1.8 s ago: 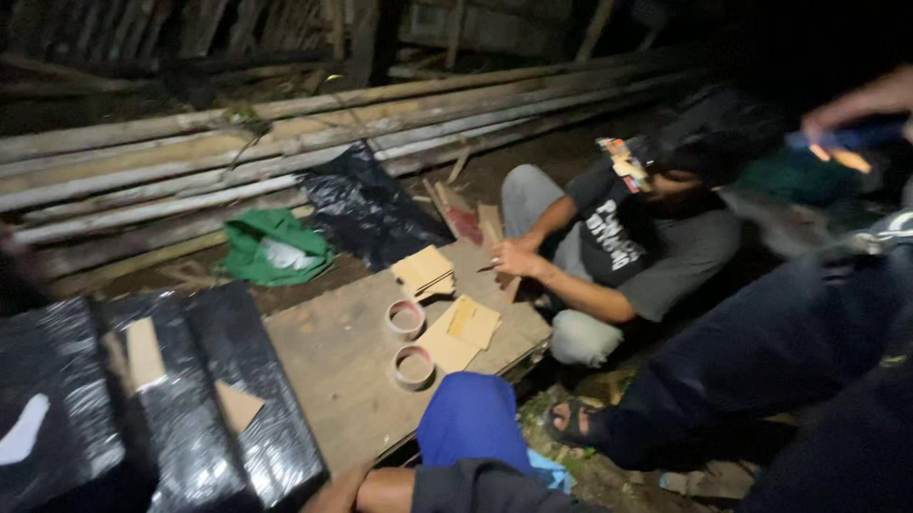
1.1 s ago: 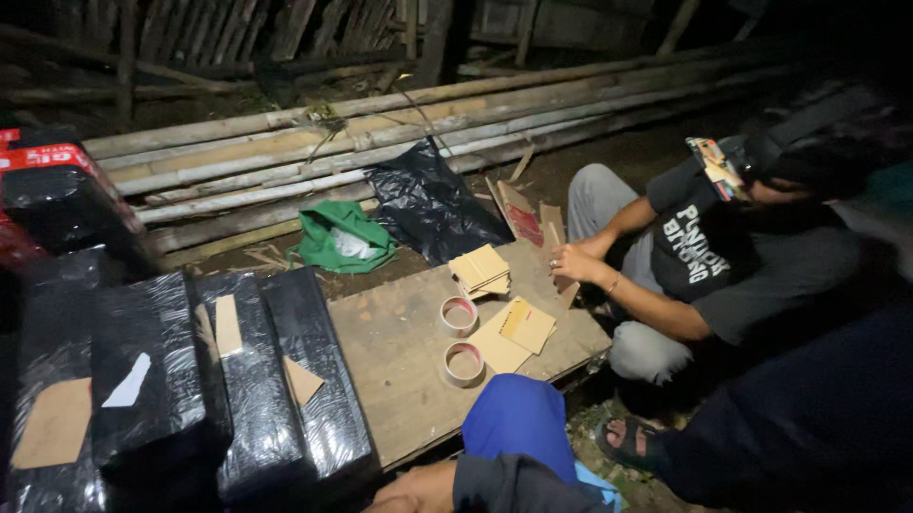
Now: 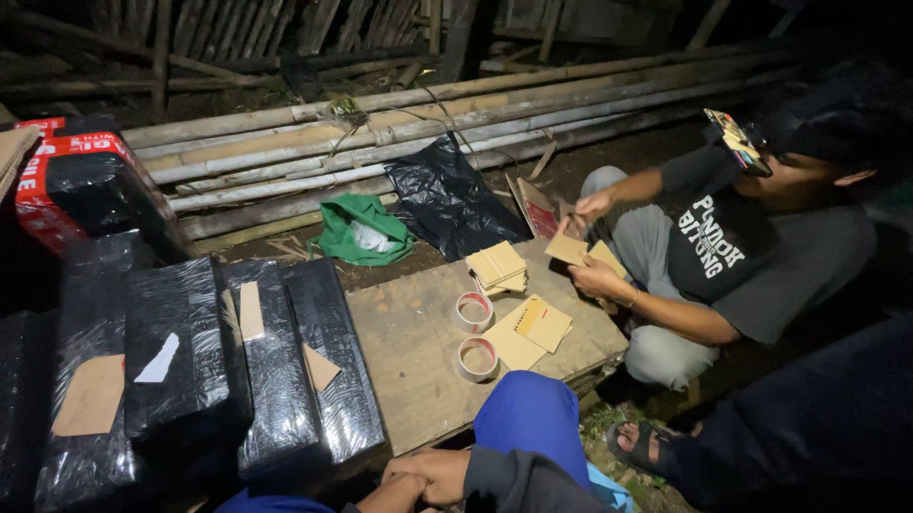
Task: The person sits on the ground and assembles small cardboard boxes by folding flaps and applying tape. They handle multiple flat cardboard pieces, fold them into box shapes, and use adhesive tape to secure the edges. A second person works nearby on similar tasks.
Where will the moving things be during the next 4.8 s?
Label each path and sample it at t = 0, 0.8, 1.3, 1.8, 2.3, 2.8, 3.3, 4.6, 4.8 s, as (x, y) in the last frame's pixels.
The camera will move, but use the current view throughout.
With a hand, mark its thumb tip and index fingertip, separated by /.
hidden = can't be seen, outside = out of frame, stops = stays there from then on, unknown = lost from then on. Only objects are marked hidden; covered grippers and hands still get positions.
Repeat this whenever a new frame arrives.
green cloth bag: (362, 231) (362, 231) (362, 231) (362, 231) (362, 231) (362, 231) (362, 231) (405, 226) (411, 237)
left hand: (421, 492)/(428, 492) outside/(410, 477) outside/(413, 481) (431, 509)/(432, 480) (307, 322)/(289, 283) (397, 248)/(388, 245) (402, 278)/(399, 301) (404, 266)/(388, 264) (391, 254)/(381, 244)
right hand: (429, 498)/(388, 491) (477, 448)/(499, 405) (496, 407)/(506, 371) (465, 451)/(434, 437) (431, 334)/(421, 318) (413, 275)/(416, 257) (413, 267)/(414, 250) (454, 282)/(464, 277) (460, 301)/(469, 304)

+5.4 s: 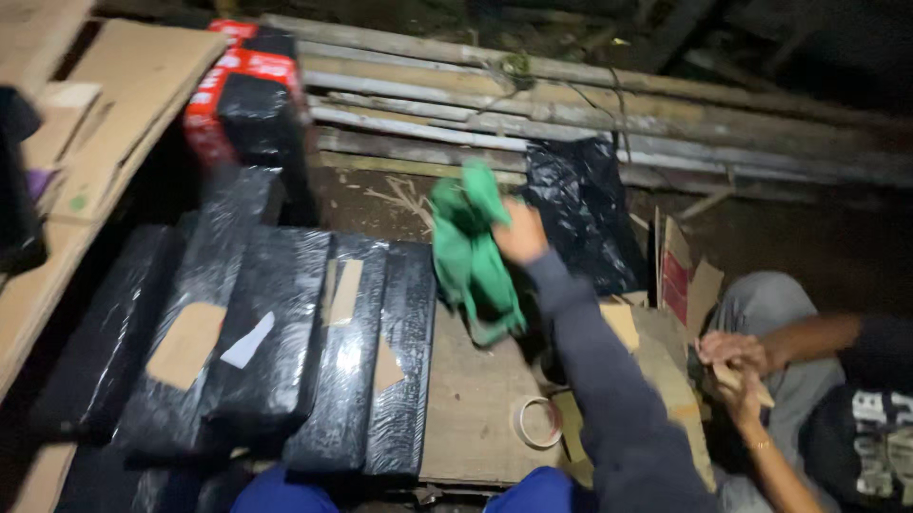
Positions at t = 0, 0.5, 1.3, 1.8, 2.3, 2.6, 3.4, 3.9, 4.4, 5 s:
green cloth bag: (475, 254) (470, 190) stops
roll of clear tape: (538, 423) (538, 423) (531, 429) (538, 357) (495, 361) (462, 368) stops
roll of clear tape: (578, 332) (578, 332) (578, 332) (546, 342) (500, 349) (499, 358) stops
small cardboard piece with yellow strip: (642, 396) (642, 396) (642, 396) (642, 396) (642, 396) (642, 396) (636, 408) (458, 506) (478, 485) (513, 415)
left hand: (471, 475)/(465, 409) outside outside outside outside outside outside outside outside/(425, 505) outside
right hand: (497, 222)/(493, 203) (542, 218)/(544, 221) (540, 438)/(536, 418) (541, 382)/(535, 357) (504, 413)/(501, 379) (564, 511)/(581, 481) (617, 437)/(656, 409) outside/(483, 487) (511, 506)/(513, 479) (588, 431)/(583, 389)

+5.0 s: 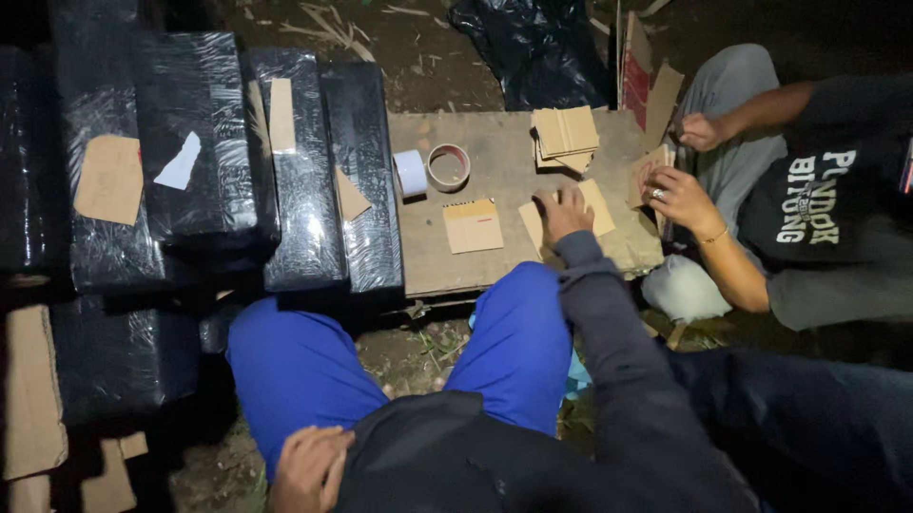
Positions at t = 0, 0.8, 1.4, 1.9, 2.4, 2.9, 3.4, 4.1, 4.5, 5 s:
small cardboard piece with yellow strip: (472, 225) hidden hidden (470, 222) (514, 221) (454, 241) (447, 232) (445, 233) (445, 233) hidden
larger rectangular cardboard sheet: (566, 217) (472, 227) (486, 224) (472, 309) (449, 258) stops
bunch of small cardboard squares: (565, 133) (565, 133) (565, 133) (565, 133) (565, 133) (565, 133) (565, 133) (567, 124) (571, 104) (497, 236)
left hand: (342, 451)/(347, 433) (429, 342)/(426, 330) (460, 294)/(447, 276) (451, 333)/(456, 339) (463, 283)/(485, 305) (435, 356)/(427, 353) (446, 350)/(442, 330) (437, 341)/(436, 335) (460, 336)/(454, 328) (473, 254)/(482, 234)
right hand: (543, 230)/(538, 192) (483, 269)/(449, 204) (521, 216)/(523, 213) (483, 235)/(483, 196) (537, 223)/(543, 210) (469, 239)/(479, 226) (472, 227)/(480, 219) (535, 150)/(559, 105) (559, 129)/(575, 84) (524, 251)/(517, 209)

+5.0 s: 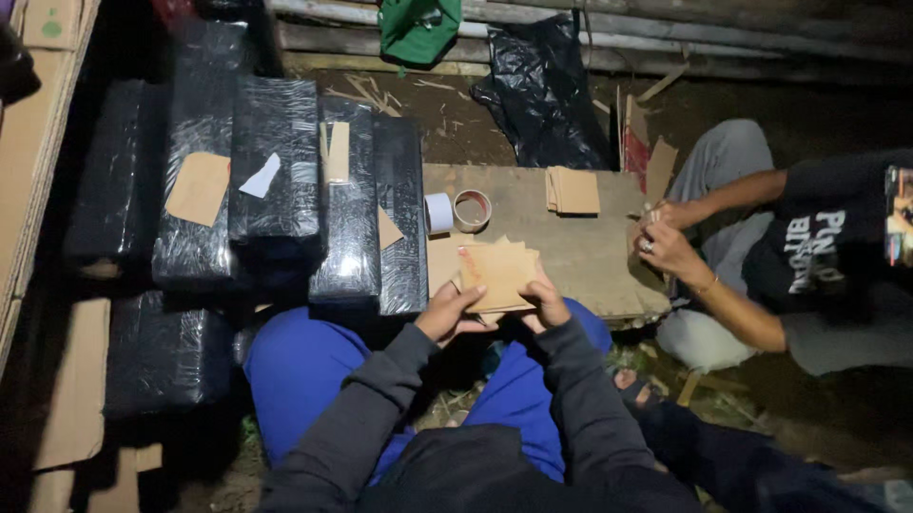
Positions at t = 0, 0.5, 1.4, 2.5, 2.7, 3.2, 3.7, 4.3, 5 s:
bunch of small cardboard squares: (499, 275) (497, 247) (425, 231) (423, 230) (435, 244) (473, 285) (436, 262) (446, 259) (445, 262)
left hand: (478, 289)/(486, 273) (466, 248)/(467, 231) (400, 233)/(398, 209) (398, 247)/(392, 229) (407, 255)/(402, 235) (454, 292)/(451, 277) (404, 271)/(402, 257) (407, 274)/(412, 257) (413, 270)/(421, 257)
right hand: (524, 287)/(517, 251) (526, 253)/(539, 246) (472, 280)/(488, 269) (528, 264)/(535, 256) (479, 295)/(484, 287) (501, 291)/(503, 273) (495, 296)/(510, 284) (472, 307)/(478, 300) (449, 336)/(453, 273)

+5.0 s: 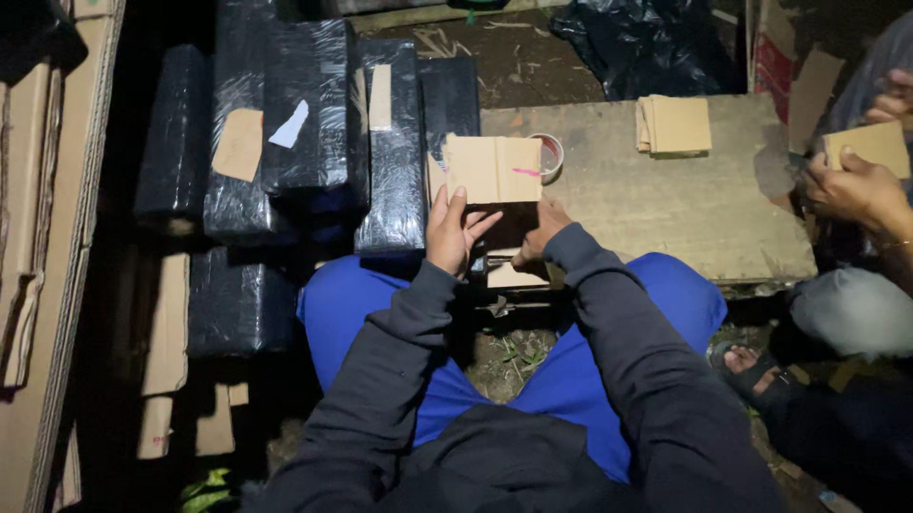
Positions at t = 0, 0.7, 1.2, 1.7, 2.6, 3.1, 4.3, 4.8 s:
roll of clear tape: (546, 155) (546, 155) (546, 155) (508, 154) (533, 148) stops
bunch of small cardboard squares: (488, 171) (482, 167) (505, 189) (296, 249) (468, 243) (531, 217) (519, 207) (519, 207)
bunch of small cardboard squares: (673, 125) (673, 125) (673, 125) (673, 125) (673, 125) (673, 125) (666, 114) (592, 145)
left hand: (459, 189)/(468, 174) (457, 188)/(462, 173) (473, 196)/(473, 174) (302, 301)/(289, 290) (446, 265)/(433, 232) (516, 248)/(512, 203) (517, 217)/(511, 197) (550, 189)/(537, 160)
right hand: (513, 263)/(514, 194) (529, 234)/(542, 191) (555, 186)/(555, 174) (514, 159)/(520, 139) (531, 196)/(517, 161) (545, 217)/(565, 195) (625, 132)/(697, 91) (573, 175)/(616, 114)

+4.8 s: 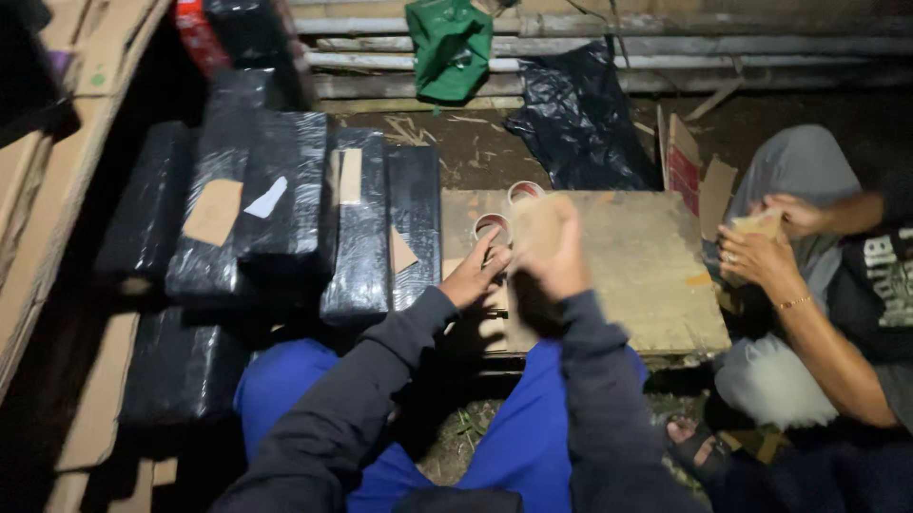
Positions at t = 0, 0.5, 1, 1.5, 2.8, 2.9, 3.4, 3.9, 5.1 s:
bunch of small cardboard squares: (541, 231) (484, 237) (428, 212) (460, 232) (429, 216) (432, 209) (471, 246) (419, 208) (467, 229)
left hand: (505, 265)/(495, 239) (448, 242)/(457, 235) (383, 222)/(415, 204) (430, 241)/(444, 230) (386, 216)/(415, 204) (388, 216)/(418, 204) (449, 244)/(463, 243) (380, 213)/(411, 200) (439, 238)/(437, 223)
right hand: (525, 255)/(561, 207) (527, 242)/(525, 236) (502, 282)/(514, 271) (493, 269)/(503, 257) (478, 295)/(495, 245) (479, 307)/(481, 237) (506, 254)/(498, 227) (507, 272)/(517, 255) (506, 269)/(518, 252)

